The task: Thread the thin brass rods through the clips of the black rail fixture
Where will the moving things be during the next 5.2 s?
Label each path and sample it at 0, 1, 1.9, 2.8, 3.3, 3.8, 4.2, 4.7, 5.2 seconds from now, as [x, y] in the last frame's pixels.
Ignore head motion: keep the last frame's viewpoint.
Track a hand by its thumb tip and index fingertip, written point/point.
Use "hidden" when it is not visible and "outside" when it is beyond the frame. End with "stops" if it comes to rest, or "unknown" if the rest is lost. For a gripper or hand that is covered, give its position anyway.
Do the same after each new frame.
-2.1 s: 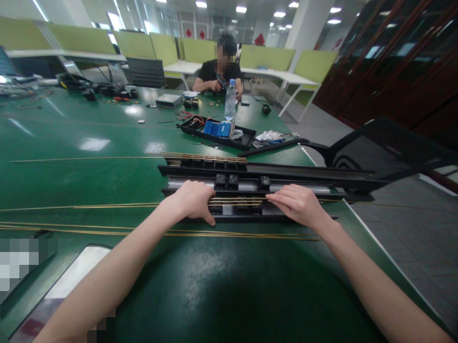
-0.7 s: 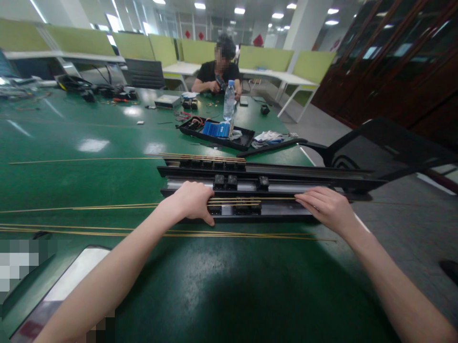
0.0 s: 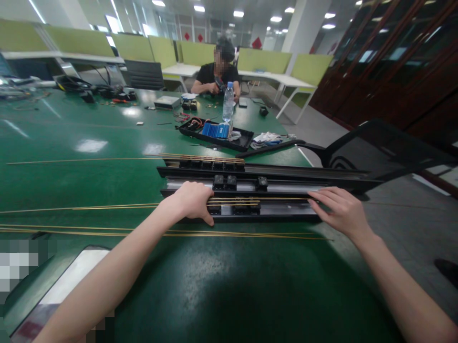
left hand: [215, 224]/[208, 202] [215, 225]/[207, 201] [244, 211]/[240, 198] [214, 218]/[215, 197] [215, 223]/[212, 201] stops
right hand: [312, 202]/[306, 193] [266, 202]/[258, 200] [259, 209]/[256, 197] [270, 204]/[262, 192] [273, 200]/[267, 198] [275, 200]/[270, 198] [276, 200]/[270, 198] stops

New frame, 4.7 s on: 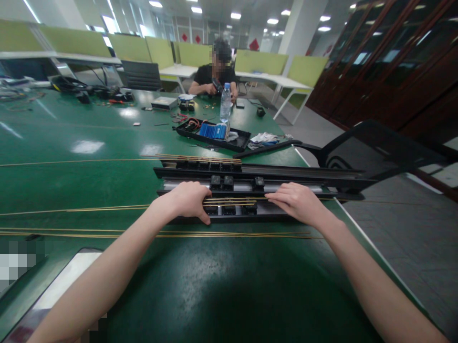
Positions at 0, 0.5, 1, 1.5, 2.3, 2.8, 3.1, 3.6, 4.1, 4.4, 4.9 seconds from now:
left hand: [210, 223]/[208, 202] [211, 223]/[208, 201] [211, 224]/[207, 201] [211, 224]/[207, 202] [211, 224]/[208, 201] [211, 223]/[207, 203] [212, 224]/[207, 202] [212, 223]/[209, 201] [208, 205]/[202, 206] [208, 201]/[205, 204] [208, 195]/[206, 200]
right hand: [272, 200]/[266, 198] [274, 199]/[268, 198] [276, 199]/[269, 198] [276, 200]/[271, 198] [284, 201]/[278, 198] [286, 201]/[281, 198] [288, 201]/[282, 198] [293, 201]/[289, 198] [289, 197]/[285, 193] [258, 199]/[253, 193] [227, 206]/[229, 202]

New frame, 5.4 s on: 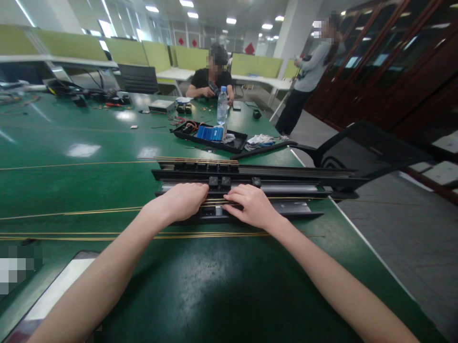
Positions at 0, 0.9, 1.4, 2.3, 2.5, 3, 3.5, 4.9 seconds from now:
left hand: [207, 196]/[204, 200] [223, 201]/[219, 205] [222, 199]/[218, 202] [219, 198]/[216, 202] [218, 198]/[216, 202] [228, 217]/[225, 191] [223, 221]/[221, 198] [209, 223]/[209, 204]
right hand: [225, 207]/[226, 201] [224, 209]/[223, 200] [225, 210]/[223, 199] [226, 209]/[223, 198] [228, 210]/[224, 197] [277, 202]/[272, 194] [288, 201]/[282, 194] [296, 200]/[289, 195]

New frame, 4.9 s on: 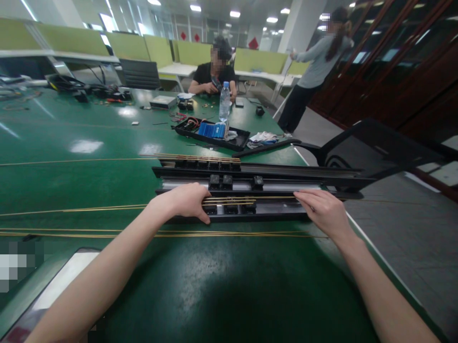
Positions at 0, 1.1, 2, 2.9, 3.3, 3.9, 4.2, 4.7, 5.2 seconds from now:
left hand: [210, 223]/[210, 204] [210, 223]/[211, 203] [210, 223]/[211, 202] [234, 212]/[230, 197] [234, 212]/[229, 198] [234, 213]/[228, 199] [233, 213]/[227, 198] [231, 213]/[222, 200] [225, 221]/[222, 196]
right hand: [300, 200]/[293, 195] [302, 201]/[295, 196] [303, 200]/[297, 195] [291, 202]/[280, 193] [295, 202]/[286, 192] [298, 202]/[292, 192] [299, 202]/[292, 193] [298, 202]/[292, 196] [298, 201]/[292, 190]

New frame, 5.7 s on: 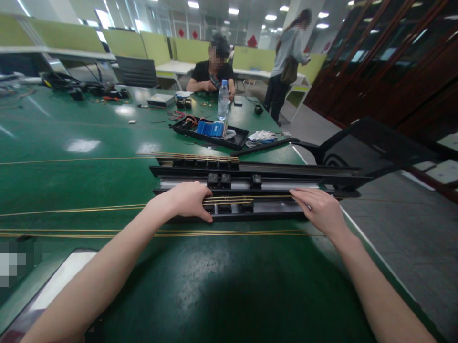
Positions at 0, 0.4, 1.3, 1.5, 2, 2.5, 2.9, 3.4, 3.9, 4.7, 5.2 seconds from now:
right hand: [297, 199]/[289, 193] [298, 199]/[289, 193] [293, 200]/[286, 192] [294, 200]/[287, 192] [297, 198]/[290, 192] [297, 198]/[291, 191] [298, 197]/[292, 192] [299, 197]/[294, 191] [299, 197]/[295, 192] [299, 197]/[298, 196] [299, 197]/[300, 200]

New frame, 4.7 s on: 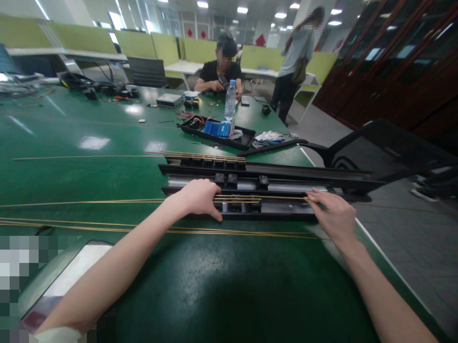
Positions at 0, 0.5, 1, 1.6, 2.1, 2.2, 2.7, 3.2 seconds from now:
right hand: [309, 200]/[307, 198] [309, 200]/[309, 203] [309, 199]/[312, 205] [310, 200]/[310, 204] [307, 201]/[304, 194] [303, 203]/[299, 193] [295, 202]/[288, 197] [295, 202]/[288, 197]

